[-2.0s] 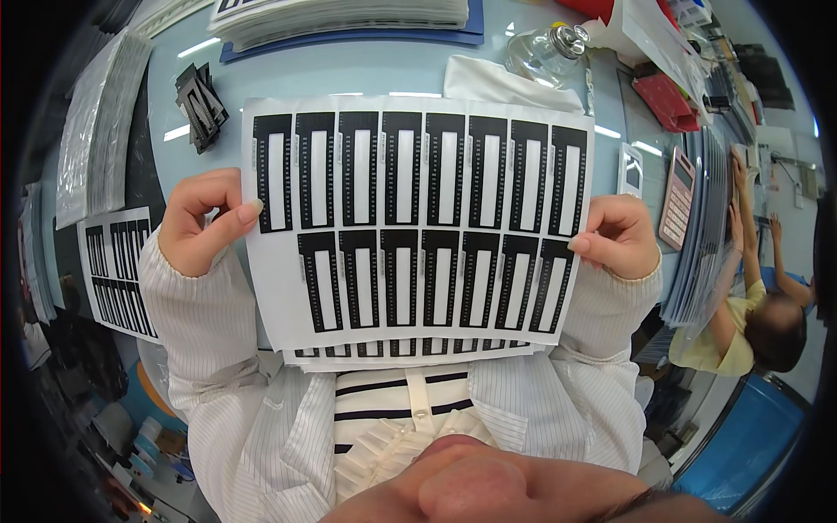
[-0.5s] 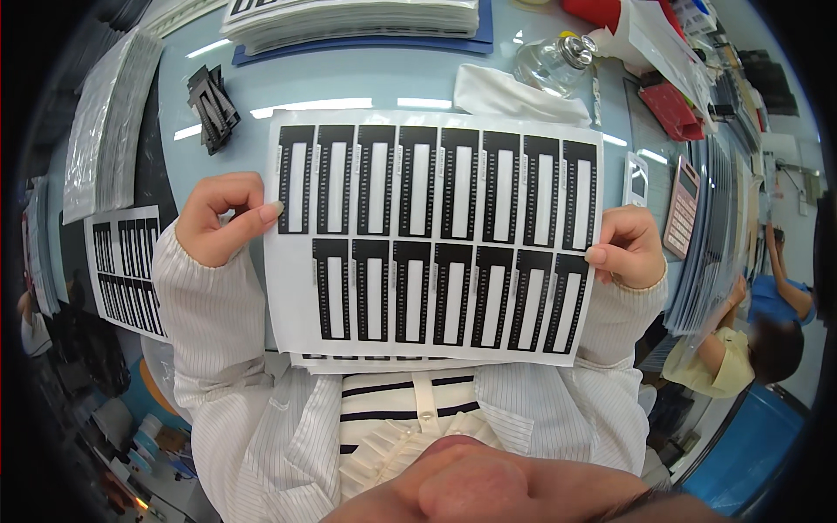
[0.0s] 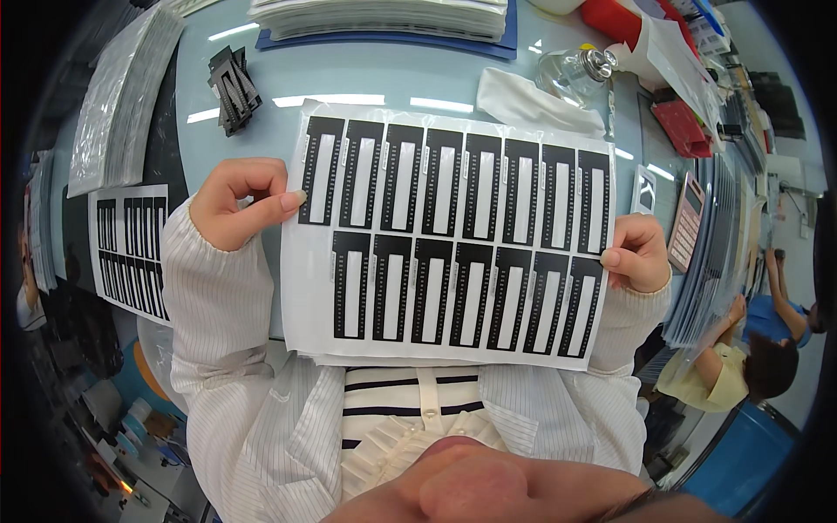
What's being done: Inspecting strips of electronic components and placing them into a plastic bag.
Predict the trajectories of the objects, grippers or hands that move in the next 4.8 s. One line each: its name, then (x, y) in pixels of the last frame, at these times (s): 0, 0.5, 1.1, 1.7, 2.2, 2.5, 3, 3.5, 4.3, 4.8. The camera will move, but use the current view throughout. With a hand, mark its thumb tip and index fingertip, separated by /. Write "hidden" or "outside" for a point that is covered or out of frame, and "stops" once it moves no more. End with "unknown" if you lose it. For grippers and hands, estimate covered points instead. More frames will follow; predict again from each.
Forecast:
white sheet of black component strips: (454, 239) (438, 256) stops
black component strip: (129, 226) (129, 226) (129, 226) (129, 226) (129, 226) (129, 226) (129, 226) (124, 223) (316, 320) (322, 286)
left hand: (294, 203)/(273, 218) (276, 190)/(270, 203) (133, 285)/(130, 282) (122, 243)/(100, 228) (179, 273)/(141, 234) (179, 274)/(136, 234) (181, 276)/(137, 238) (177, 276)/(138, 236) (198, 283)/(190, 251) (243, 269)/(247, 243)
right hand: (607, 252)/(610, 263) (589, 284)/(609, 275) (562, 324)/(567, 298) (417, 344)/(405, 312) (188, 264)/(171, 224) (171, 250)/(161, 202) (171, 247)/(151, 216) (157, 233)/(160, 229) (363, 348)/(360, 339) (335, 338)/(341, 325)

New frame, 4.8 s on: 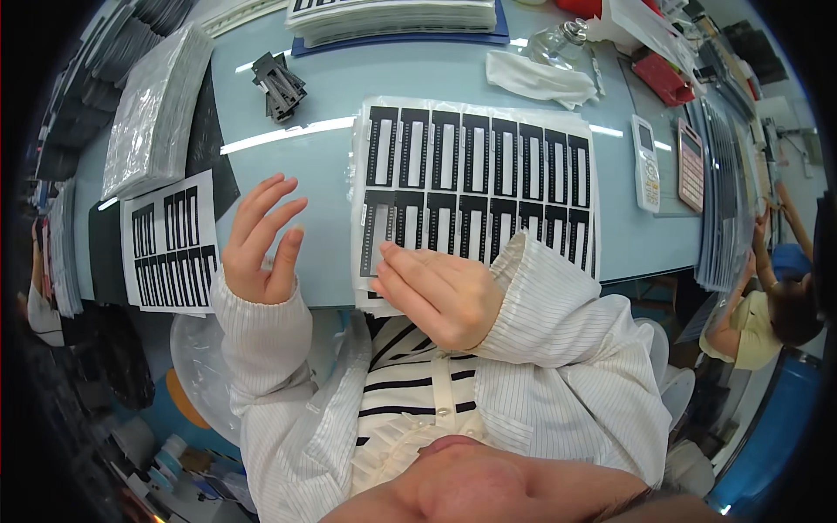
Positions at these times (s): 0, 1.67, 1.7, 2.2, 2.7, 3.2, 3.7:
white sheet of black component strips: (481, 197) (481, 197) (481, 197) (481, 197) (486, 199) (490, 203) (513, 193)
black component strip: (377, 229) (373, 229) (373, 229) (373, 235) (370, 235) (382, 244) (399, 237)
left hand: (296, 228)/(301, 203) (330, 245)/(333, 235) (329, 245)/(333, 235) (339, 235)/(331, 234) (340, 229)/(329, 238) (356, 246)/(344, 248) (364, 216)/(344, 233)
right hand: (390, 284)/(396, 264) (386, 285)/(393, 266) (386, 285)/(393, 266) (429, 289)/(428, 269) (608, 192)/(609, 173) (596, 191)/(592, 179) (621, 184)/(622, 200)

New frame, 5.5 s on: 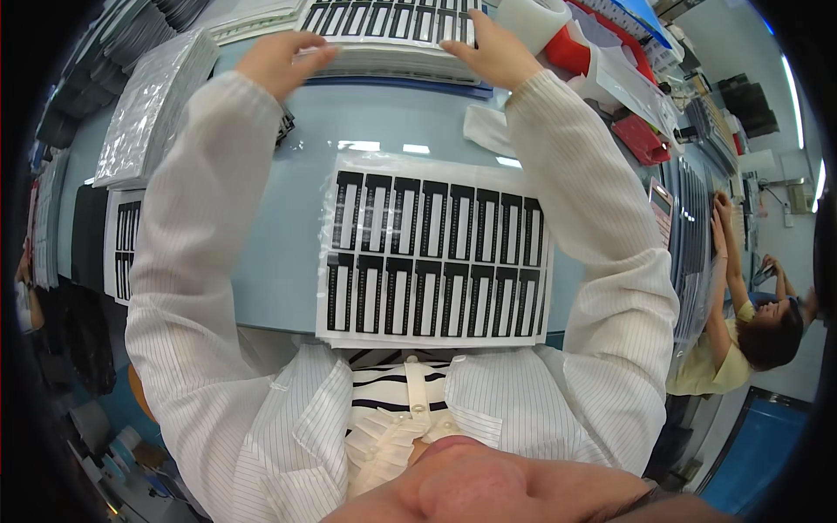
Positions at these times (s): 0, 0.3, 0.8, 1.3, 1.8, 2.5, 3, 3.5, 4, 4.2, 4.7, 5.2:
clear plastic film: (438, 255) (438, 255) (438, 255) (422, 260) (422, 266) (410, 249) (419, 257) (505, 312) (577, 358) (633, 356) (465, 135) (127, 302)
left hand: (331, 59)/(320, 47) (339, 202)/(342, 159) (342, 215)/(339, 159) (334, 160)/(324, 163) (353, 159)/(345, 174) (355, 234)/(376, 194) (345, 237)/(377, 200) (343, 236)/(376, 201) (348, 238)/(372, 201) (343, 233)/(374, 194) (339, 305)/(331, 148) (84, 370)/(76, 355)
right hand: (448, 39)/(463, 26) (402, 169)/(395, 143) (369, 174)/(356, 156) (365, 174)/(360, 173) (386, 205)/(387, 206) (440, 254)/(435, 254) (465, 274)/(467, 277) (583, 320)/(583, 326) (653, 337)/(650, 336) (716, 374)/(719, 343) (540, 258)/(553, 235) (383, 241)/(330, 228)

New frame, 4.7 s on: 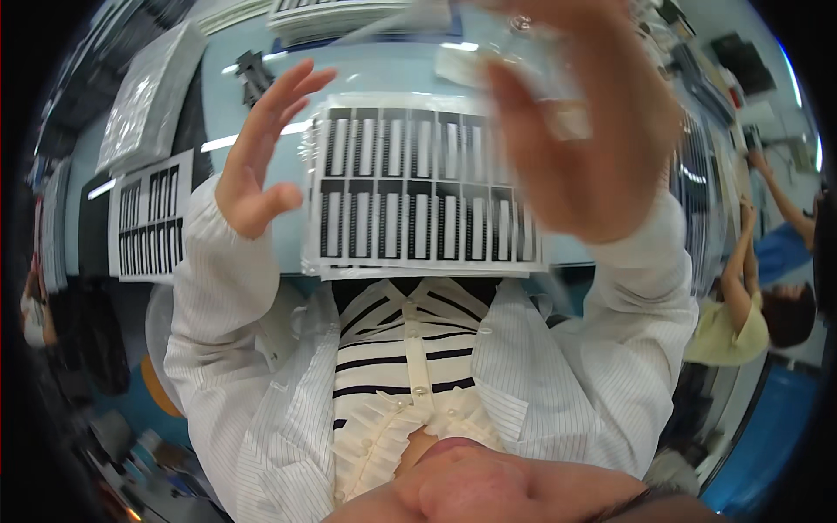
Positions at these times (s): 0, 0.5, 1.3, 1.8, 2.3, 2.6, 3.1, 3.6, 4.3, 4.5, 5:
white sheet of black component strips: (425, 183) (425, 183) (425, 183) (425, 183) (424, 185) (425, 186) (430, 188) (427, 202) (425, 218) (418, 217) (421, 200)
clear plastic film: (445, 65) (125, 270) (211, 332) (211, 332) hidden hidden hidden hidden hidden hidden hidden
left hand: (309, 200)/(305, 64) (79, 335)/(72, 322) (163, 349)/(153, 350) (173, 378)/(166, 378) (139, 233)/(142, 228) (302, 117)/(291, 127) (315, 140)/(302, 146) (309, 147)/(293, 154) (300, 156)/(288, 162) (298, 153)/(284, 161) (307, 129)/(295, 149)
right hand: (487, 64)/(477, 11) (344, 111)/(278, 57) (592, 106)/(617, 72) (579, 105)/(584, 82) (538, 128)/(538, 112) (536, 128)/(537, 107) (558, 112)/(545, 97) (553, 112)/(547, 110) (544, 129)/(544, 127) (537, 122)/(537, 120) (557, 113)/(550, 115)

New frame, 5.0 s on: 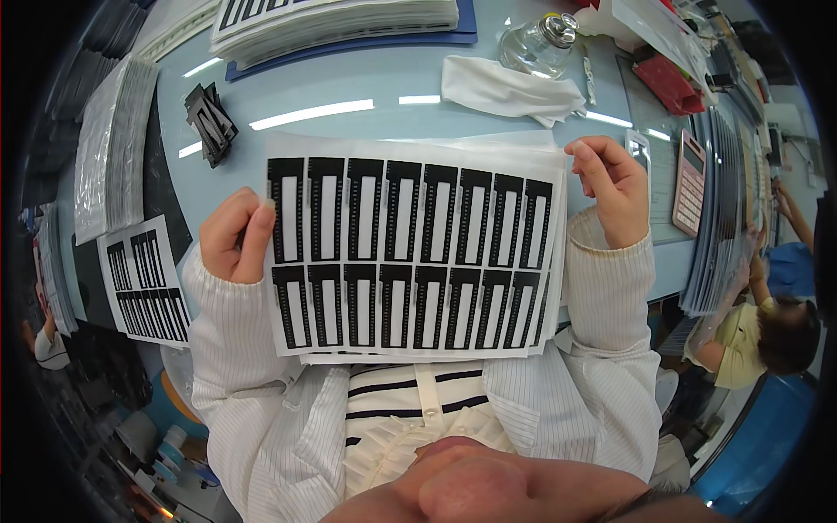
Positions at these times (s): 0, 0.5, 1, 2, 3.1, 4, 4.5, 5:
white sheet of black component strips: (415, 261) (414, 243) (409, 247) (410, 250) (411, 251) (405, 253) (415, 254) (413, 256)
left hand: (271, 208)/(264, 228) (231, 218)/(247, 222) (244, 219)/(245, 238) (245, 228)/(250, 241) unknown
right hand: (580, 151)/(571, 148) (576, 198)/(563, 200) (599, 187)/(584, 193) (605, 194)/(590, 195) (603, 190)/(590, 198) (602, 196)/(588, 200) stops

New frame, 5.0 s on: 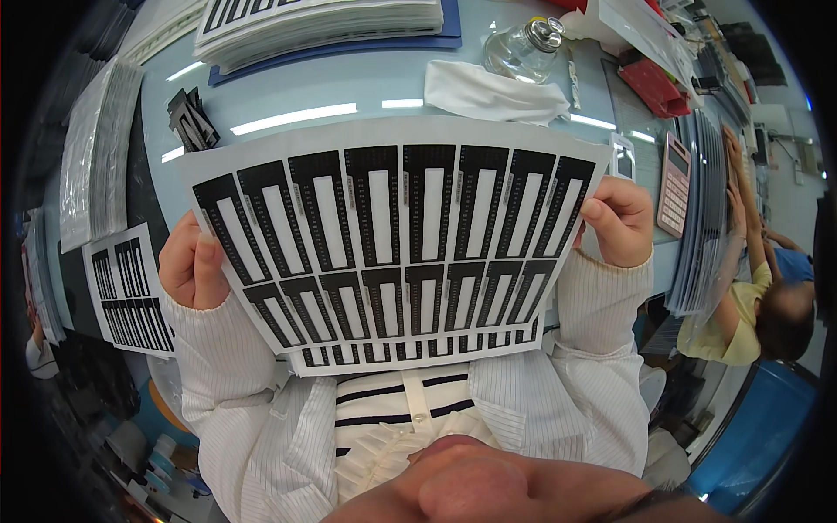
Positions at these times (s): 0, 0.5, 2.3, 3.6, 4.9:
white sheet of black component strips: (402, 261) (405, 258) (409, 245) (397, 251) (403, 251)
left hand: (206, 239)/(220, 250) (202, 236)/(219, 238) (242, 202)/(239, 226) (199, 261)/(203, 273) (215, 254)/(209, 271)
right hand: (593, 205)/(573, 207) (590, 203)/(573, 206) (551, 189)/(541, 195) (562, 257)/(568, 255) (561, 249)/(565, 260)

